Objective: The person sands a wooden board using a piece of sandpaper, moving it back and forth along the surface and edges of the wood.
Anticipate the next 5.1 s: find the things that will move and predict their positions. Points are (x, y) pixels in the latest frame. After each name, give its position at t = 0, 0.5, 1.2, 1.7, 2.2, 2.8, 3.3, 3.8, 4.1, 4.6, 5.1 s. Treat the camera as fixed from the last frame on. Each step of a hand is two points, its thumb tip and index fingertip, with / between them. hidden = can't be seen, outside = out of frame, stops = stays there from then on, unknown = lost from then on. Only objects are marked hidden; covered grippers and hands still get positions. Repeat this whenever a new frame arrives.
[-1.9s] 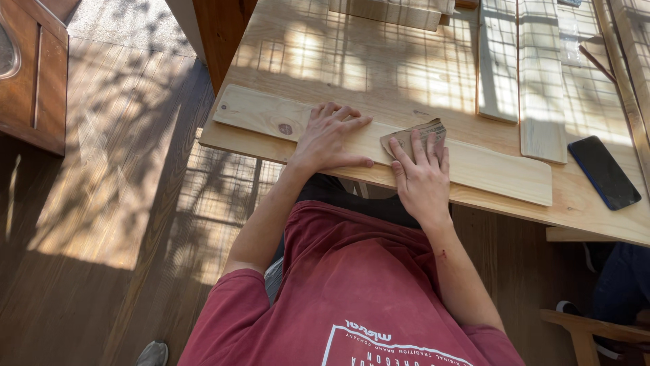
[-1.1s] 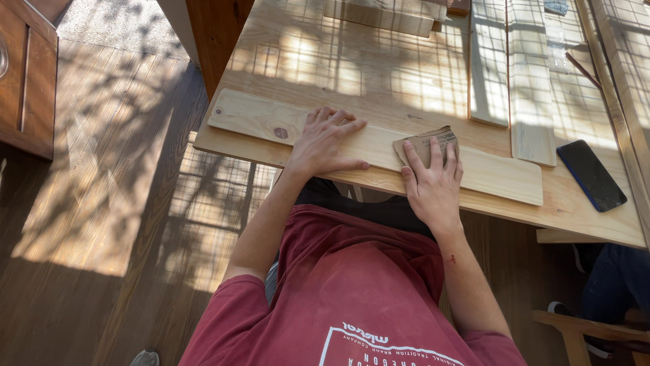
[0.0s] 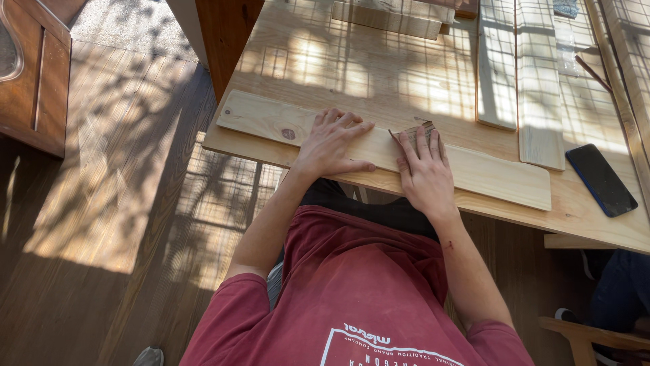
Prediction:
pale wooden board with a large dark knot: (382, 149) (403, 160) (417, 165) (420, 166) (420, 166) (420, 166) (422, 167) (455, 176) (474, 179) stops
piece of brown sandpaper: (416, 142) (430, 151) (407, 148) (390, 162) (379, 157) (369, 142) (338, 124) (393, 145) (351, 115) (355, 116) (321, 107)
left hand: (376, 171)/(372, 127) (396, 182)/(393, 135) (371, 173)/(363, 125) (369, 171)/(366, 120) (354, 154)/(363, 159) (375, 178)/(377, 156) (355, 153)/(359, 131) (402, 174)/(407, 151) (366, 140)/(375, 121) (371, 147)/(382, 127) (338, 128)/(345, 107)
right hand: (394, 164)/(394, 137) (414, 165)/(415, 140) (385, 170)/(388, 144) (366, 181)/(383, 150) (391, 184)/(387, 165) (387, 164)/(382, 162) (380, 177)/(401, 134) (401, 184)/(425, 139) (417, 184)/(438, 141) (399, 177)/(428, 136) (397, 173)/(423, 135)

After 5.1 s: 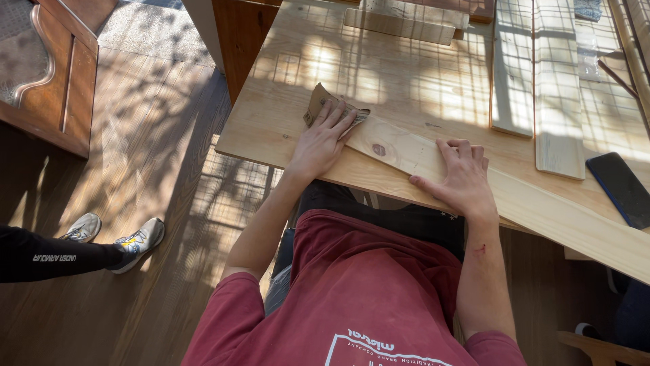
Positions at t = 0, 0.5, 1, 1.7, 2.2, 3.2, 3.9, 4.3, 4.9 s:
pale wooden board with a large dark knot: (490, 188) (484, 188) (484, 187) (485, 190) (501, 200) (511, 215) (494, 202) (491, 195) (488, 195)
piece of brown sandpaper: (333, 112) (331, 115) (326, 116) (330, 121) (348, 127) (388, 155) (365, 127) (378, 135) (361, 126)
left hand: (349, 133)/(357, 112) (343, 135)/(351, 117) (336, 134)/(345, 116) (340, 142)/(349, 121) (355, 151)/(366, 132) (390, 181)/(408, 161) (381, 160)/(390, 139) (382, 160)/(395, 139) (374, 155)/(386, 135)
right hand: (407, 179)/(435, 140) (402, 176)/(427, 136) (402, 177)/(427, 137) (400, 182)/(426, 142) (392, 177)/(420, 136) (411, 190)/(433, 147) (411, 186)/(431, 144) stops

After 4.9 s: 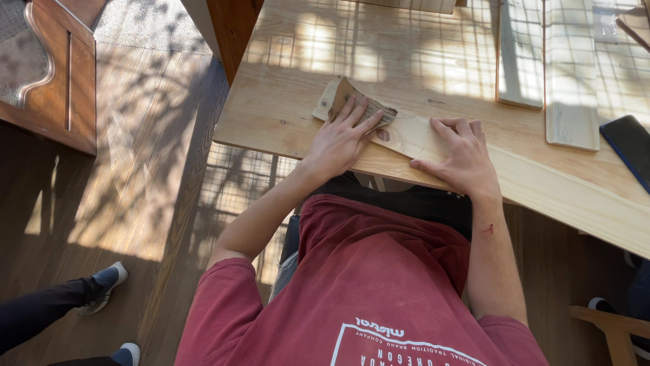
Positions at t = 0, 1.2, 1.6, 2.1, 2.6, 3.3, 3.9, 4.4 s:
piece of brown sandpaper: (360, 108) (358, 111) (354, 107) (344, 90) (350, 87) (360, 115) (289, 77) (281, 78)
left hand: (375, 138)/(386, 116) (377, 140)/(385, 118) (372, 134)/(381, 114) (369, 113)/(374, 92) (375, 112)/(381, 92) (371, 142)/(387, 125) (296, 108)/(302, 63) (380, 136)/(392, 132)
right hand: (411, 166)/(432, 121) (412, 165)/(434, 119) (413, 165)/(434, 120) (412, 166)/(433, 122) (411, 167)/(431, 121) (411, 167)/(431, 120) (413, 167)/(428, 125) (426, 157)/(427, 132)

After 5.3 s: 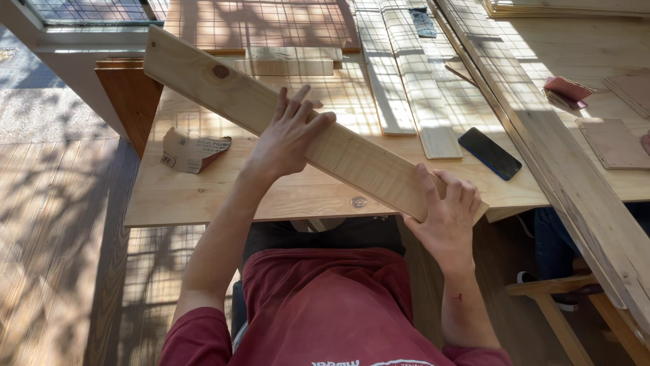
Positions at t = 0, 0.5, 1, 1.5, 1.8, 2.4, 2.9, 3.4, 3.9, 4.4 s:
pale wooden board with a large dark knot: (317, 139) (396, 69) (430, 72) (424, 66) (423, 73) stops
pale wooden board with small knots: (383, 63) (383, 63) (383, 63) (383, 63) (394, 50) (387, 50) (393, 56) (351, 69) (257, 155) (251, 187)
left hand: (299, 162)/(333, 120) (318, 178)/(337, 143) (314, 187)/(327, 169) (316, 188)/(325, 171) (314, 190)/(323, 174) (312, 188)/(321, 172) (312, 188)/(320, 173) (316, 182)/(325, 166) (307, 185)/(319, 157) (294, 184)/(295, 181)
right hand: (404, 215)/(420, 166) (416, 173)/(441, 142) (425, 141)/(456, 131) (421, 118)/(449, 110) (387, 116)/(412, 102) (375, 117)/(398, 107) (380, 129)/(413, 106) (390, 187)/(417, 137) (400, 216)/(391, 162) (392, 183)/(380, 174)

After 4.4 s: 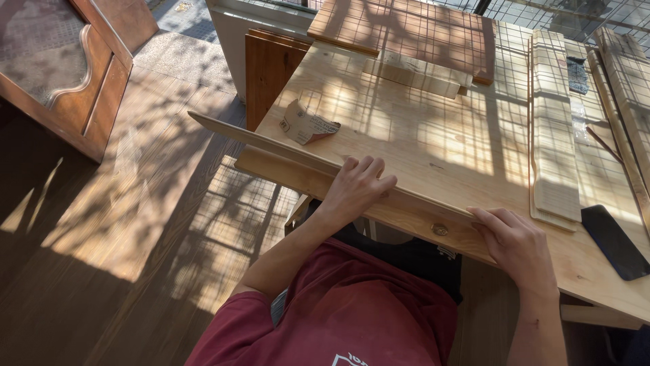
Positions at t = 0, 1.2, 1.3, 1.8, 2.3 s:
piece of brown sandpaper: (307, 124) (349, 124) (385, 148) (428, 182) (418, 204)
left hand: (379, 187)/(383, 183) (349, 138)/(347, 134) (383, 156)/(383, 144) (432, 194)/(436, 202) (409, 181)/(427, 175)
right hand: (478, 224)/(470, 210) (428, 223)/(439, 195) (405, 229)/(405, 210) (417, 219)/(409, 210) (402, 224)/(403, 200)

